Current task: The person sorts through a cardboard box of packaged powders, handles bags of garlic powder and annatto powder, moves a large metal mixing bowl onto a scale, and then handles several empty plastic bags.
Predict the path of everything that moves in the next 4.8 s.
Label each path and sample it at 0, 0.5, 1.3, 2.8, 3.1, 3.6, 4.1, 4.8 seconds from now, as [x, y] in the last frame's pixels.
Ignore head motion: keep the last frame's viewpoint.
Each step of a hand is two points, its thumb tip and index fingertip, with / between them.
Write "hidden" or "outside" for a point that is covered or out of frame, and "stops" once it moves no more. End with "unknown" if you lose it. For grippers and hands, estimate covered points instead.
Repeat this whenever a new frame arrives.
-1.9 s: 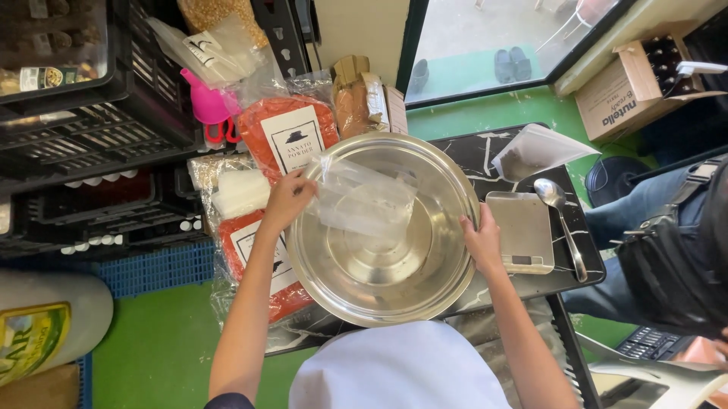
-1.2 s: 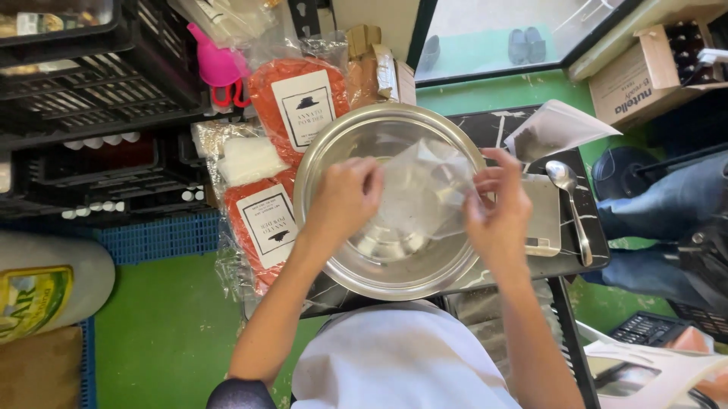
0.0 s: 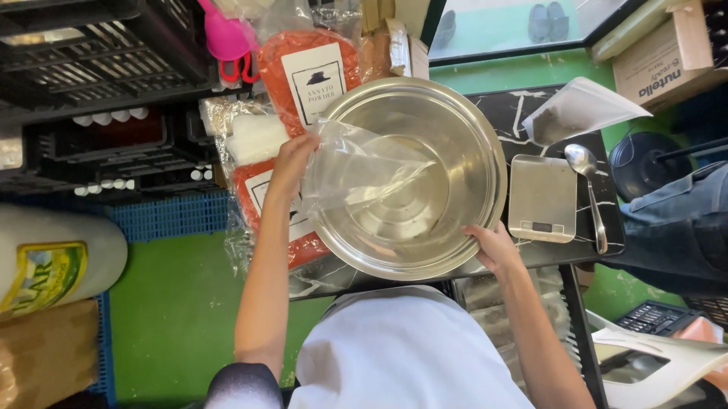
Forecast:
large stainless steel mixing bowl: [405, 178] [429, 155] [413, 171] [407, 171] stops
empty clear plastic bag: [358, 168] [383, 137] [393, 125] [405, 167] [422, 150] [434, 123] [428, 138] [423, 153]
left hand: [320, 137]/[322, 137] [325, 126]/[325, 145] [340, 104]/[334, 126] [398, 119]/[387, 135] [370, 87]/[374, 91] [379, 164]/[375, 149] [384, 173]/[378, 175] [376, 163]/[379, 151]
right hand: [465, 232]/[468, 227] [479, 221]/[494, 199] [475, 228]/[478, 222] [435, 188]/[445, 157] [446, 161]/[446, 159] [450, 154]/[451, 160] [443, 155]/[446, 160] [451, 156]/[453, 147]

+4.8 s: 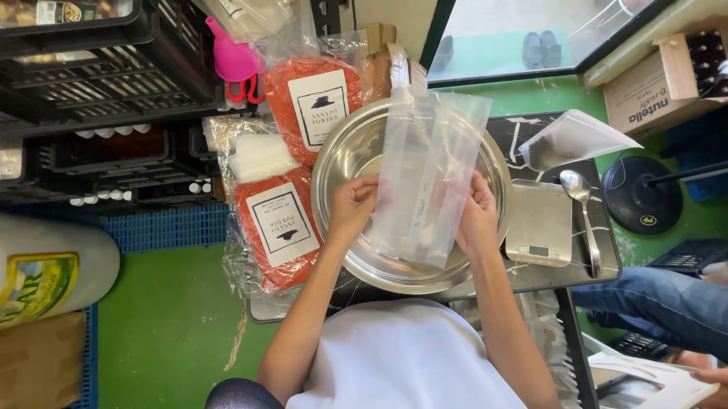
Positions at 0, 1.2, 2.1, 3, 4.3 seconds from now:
empty clear plastic bag: [428, 178] [429, 164] [420, 169] [431, 178] [421, 222]
left hand: [382, 187]/[385, 175] [384, 189]/[379, 181] [389, 191]/[380, 181] [386, 198]/[382, 199] [376, 231]/[360, 209]
right hand: [455, 182]/[457, 173] [460, 181]/[453, 184] [456, 179]/[448, 181] [459, 190]/[459, 186] [447, 197]/[446, 191]

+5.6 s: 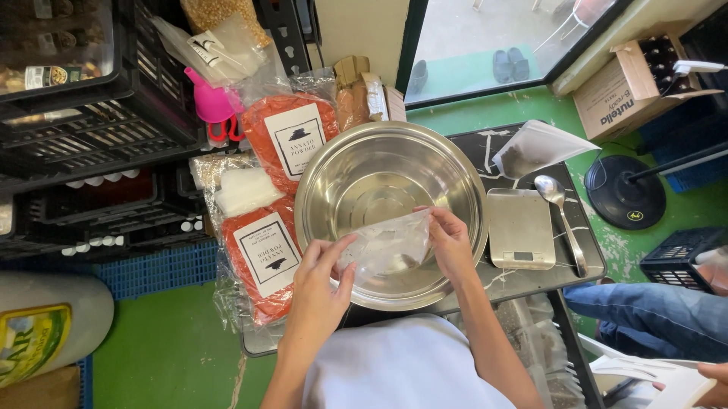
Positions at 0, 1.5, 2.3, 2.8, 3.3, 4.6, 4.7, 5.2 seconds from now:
empty clear plastic bag: [387, 244] [393, 230] [398, 236] [385, 245] [383, 246] [375, 191] [375, 185] [360, 190]
left hand: [352, 266]/[355, 238] [364, 254]/[360, 214] [357, 256]/[352, 212] [346, 256]/[332, 208] [350, 255]/[333, 207] [305, 210]/[310, 193] [303, 213]/[299, 195] [456, 247]/[441, 265]
right hand: [428, 217]/[420, 215] [400, 250]/[383, 239] [435, 209]/[430, 192] [433, 209]/[436, 206] [423, 216]/[427, 212] [459, 211]/[458, 220] [460, 212]/[460, 221] [455, 221]/[452, 227]

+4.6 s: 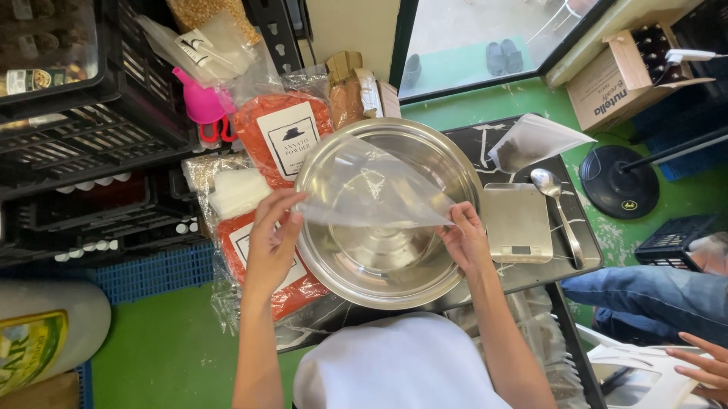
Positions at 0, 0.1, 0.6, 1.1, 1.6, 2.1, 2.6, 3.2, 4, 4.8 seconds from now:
empty clear plastic bag: [370, 187] [370, 181] [355, 187] [366, 186] [448, 234] [438, 247] [388, 245] [339, 225] [257, 247] [267, 246]
left hand: [299, 209]/[304, 191] [297, 212]/[293, 194] [453, 241]/[438, 259] [435, 247]/[420, 264] [380, 226]/[382, 212] [381, 234]/[379, 220] [315, 231]/[325, 203] [295, 221]/[298, 216] [283, 285]/[283, 286] [347, 288]/[362, 292]
right hand: [456, 205]/[454, 214] [457, 206]/[456, 215] [451, 215]/[448, 221] [450, 215]/[447, 216] [460, 216]/[456, 206] [446, 228]/[436, 219] [442, 195]/[436, 194] [463, 205]/[469, 184] [456, 242]/[485, 229] [470, 232]/[486, 226]

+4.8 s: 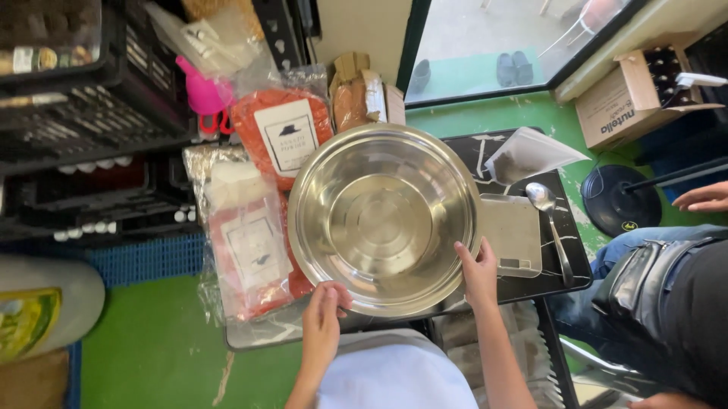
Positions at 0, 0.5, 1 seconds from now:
left hand: [331, 289]/[346, 294] [363, 280]/[368, 292] [414, 353]/[410, 368]
right hand: [459, 242]/[477, 238] [498, 319]/[491, 314] outside

